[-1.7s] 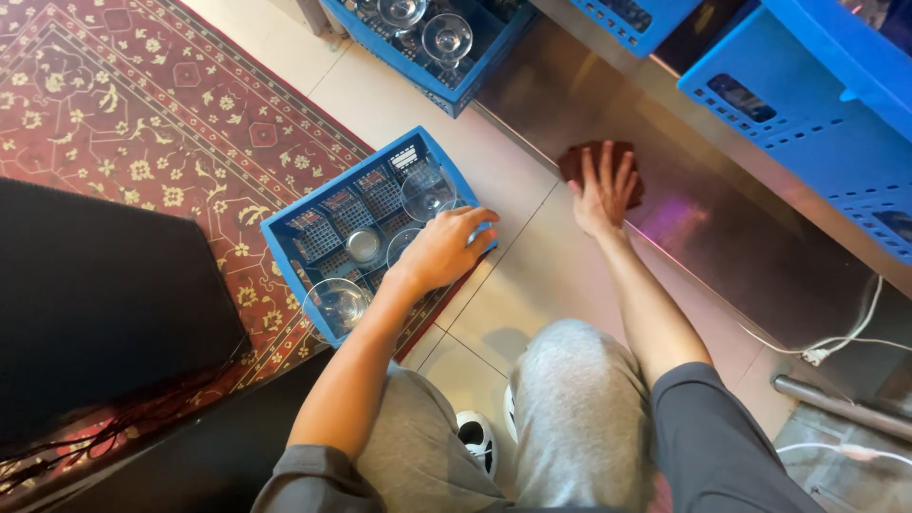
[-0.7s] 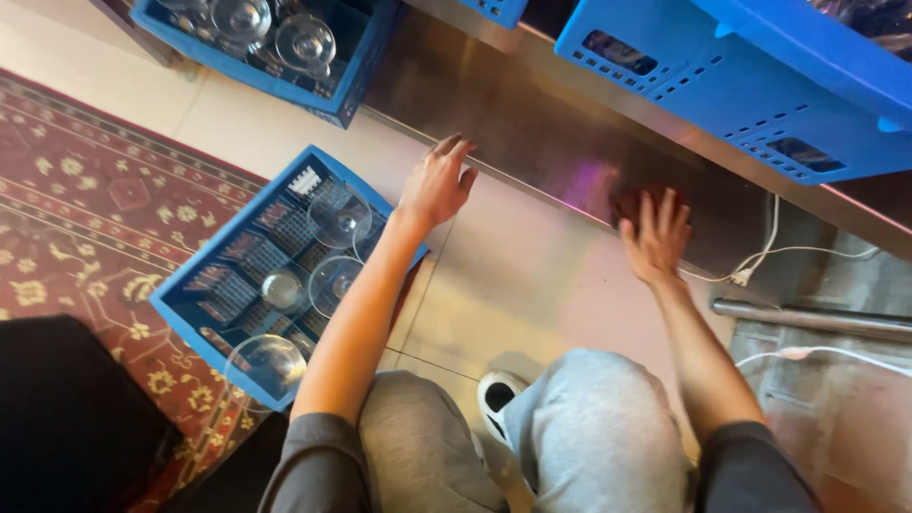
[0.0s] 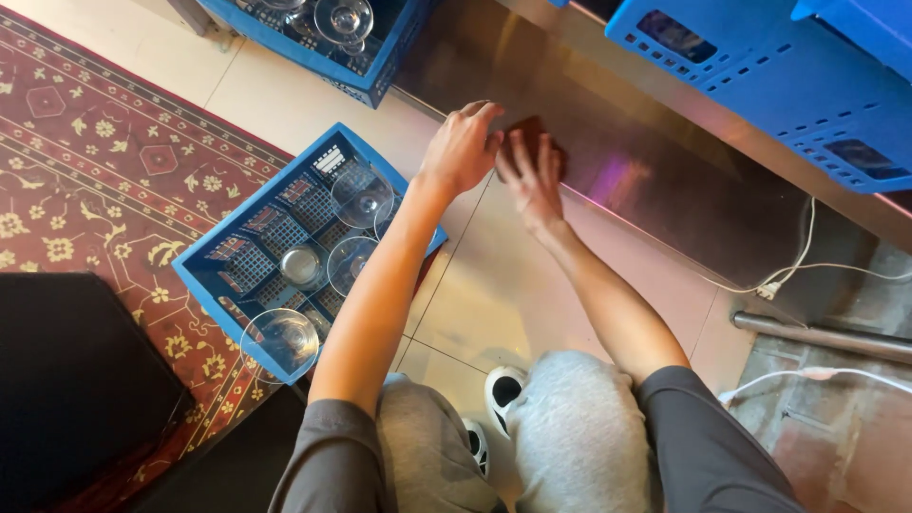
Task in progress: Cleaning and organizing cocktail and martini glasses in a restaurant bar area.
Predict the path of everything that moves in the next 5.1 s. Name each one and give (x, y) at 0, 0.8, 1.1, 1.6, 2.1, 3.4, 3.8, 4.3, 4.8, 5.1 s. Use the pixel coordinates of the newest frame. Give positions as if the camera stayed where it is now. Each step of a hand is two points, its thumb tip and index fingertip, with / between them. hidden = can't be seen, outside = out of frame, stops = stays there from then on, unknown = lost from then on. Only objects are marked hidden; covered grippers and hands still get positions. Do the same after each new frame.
brown cleaning cloth: (532, 151) (640, 183) (638, 121) (493, 172) (613, 138) (632, 181) (639, 174) stops
blue plastic crate with martini glasses: (306, 254) (306, 254) (306, 254) (306, 254) (306, 254) (306, 254) (306, 254) (290, 180) (289, 171) (289, 167)
left hand: (497, 135)/(499, 109) (503, 135)/(506, 113) (502, 140)/(506, 118) (484, 146)/(491, 130) (435, 157)/(438, 141) (397, 175)/(401, 163) (388, 184)/(390, 170) (205, 189)/(185, 184) (233, 223)/(246, 232) (229, 220)/(247, 226)
right hand: (518, 180)/(495, 149) (604, 202)/(623, 174) (595, 122)/(618, 99) (518, 175)/(490, 170) (587, 166)/(602, 129) (646, 204)/(626, 179) (602, 204)/(615, 170) (433, 124)/(435, 104) (415, 118)/(414, 120) (419, 126)/(417, 126)

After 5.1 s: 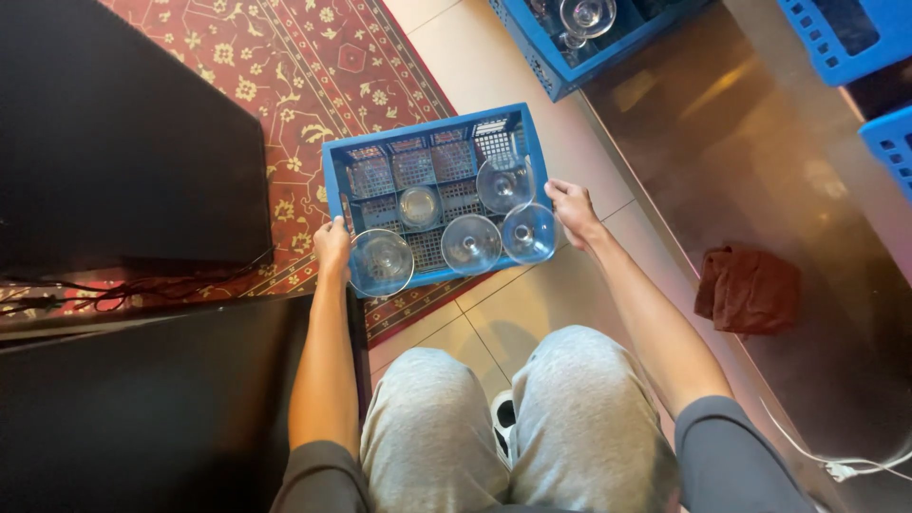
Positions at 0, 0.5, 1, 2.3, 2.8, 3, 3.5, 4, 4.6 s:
blue plastic crate with martini glasses: (437, 198) (488, 214) (600, 225) (662, 221) (718, 200) (726, 201) (751, 188) (761, 178) (748, 175)
left hand: (338, 213)/(350, 222) (368, 215)/(376, 229) (436, 224)/(448, 235) (538, 253)/(537, 256) (590, 232)/(587, 235) (605, 232)/(602, 237) (661, 223)/(653, 225) (664, 221)/(658, 226) (667, 214)/(657, 220)
right hand: (546, 183)/(540, 180) (607, 215)/(599, 209) (733, 230)/(717, 218) (647, 266)/(664, 237) (617, 318)/(609, 296) (631, 319)/(623, 287) (692, 290)/(685, 262) (699, 281)/(693, 256) (705, 275)/(693, 248)

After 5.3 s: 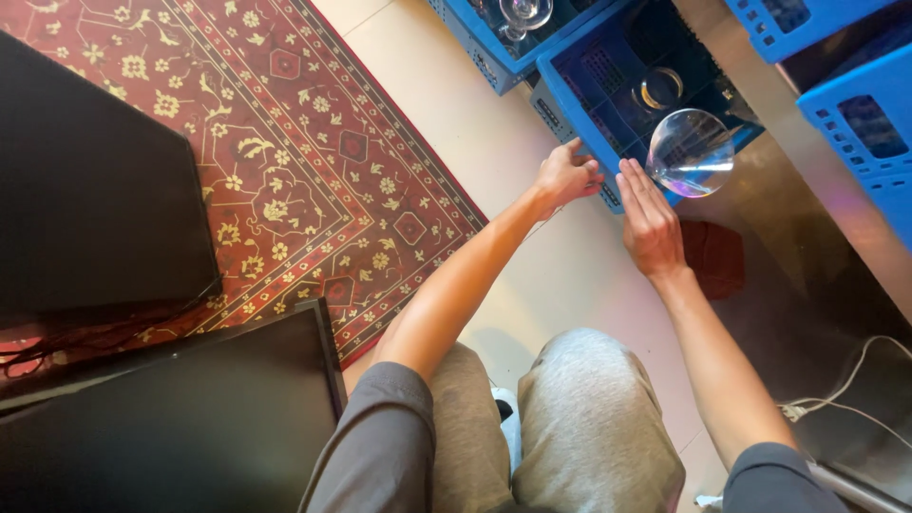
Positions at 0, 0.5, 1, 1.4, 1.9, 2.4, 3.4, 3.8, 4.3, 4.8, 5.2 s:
brown cleaning cloth: (710, 259) (710, 259) (710, 259) (710, 259) (710, 259) (724, 224) (551, 112) outside hidden hidden hidden
blue plastic crate with martini glasses: (648, 93) (669, 78) (699, 50) stops
left hand: (595, 163)/(589, 137) (560, 150)/(553, 134) (532, 37)/(478, 14) (531, 40)/(484, 4) (523, 69)/(490, 36) (535, 187)/(529, 160) (548, 79)/(561, 116) outside unknown
right hand: (637, 199)/(622, 173) (629, 198)/(636, 164) (637, 199)/(646, 158) (636, 195)/(645, 158) (635, 193)/(649, 155) (676, 230)/(702, 221) (561, 152)/(559, 111) (524, 127)/outside unknown

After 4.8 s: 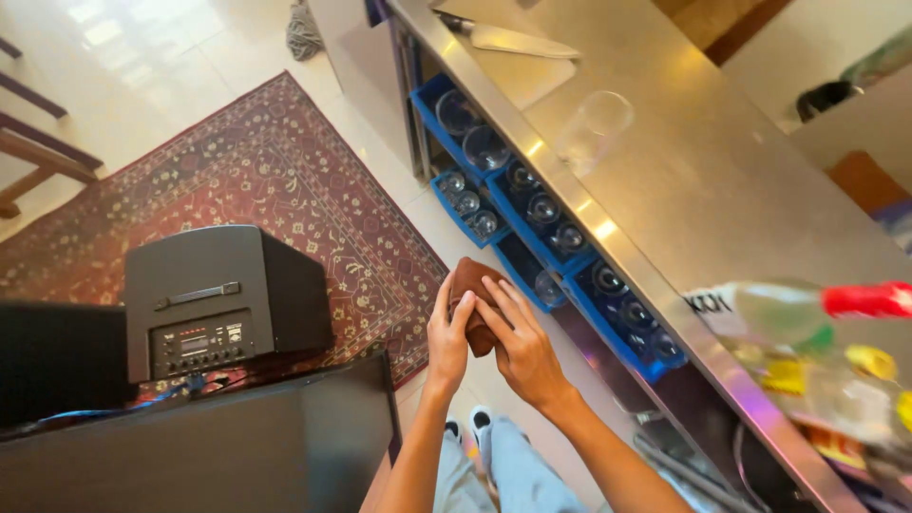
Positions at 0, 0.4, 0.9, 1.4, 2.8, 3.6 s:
brown cleaning cloth: (477, 301) (502, 287) (599, 202) (648, 34) outside outside
left hand: (468, 294)/(457, 269) (495, 285)/(479, 250) (568, 245)/(536, 199) (573, 114)/(534, 73) outside outside
right hand: (504, 333)/(478, 296) (536, 336)/(505, 283) (616, 273)/(581, 205) (622, 122)/(603, 62) (513, 50)/outside outside

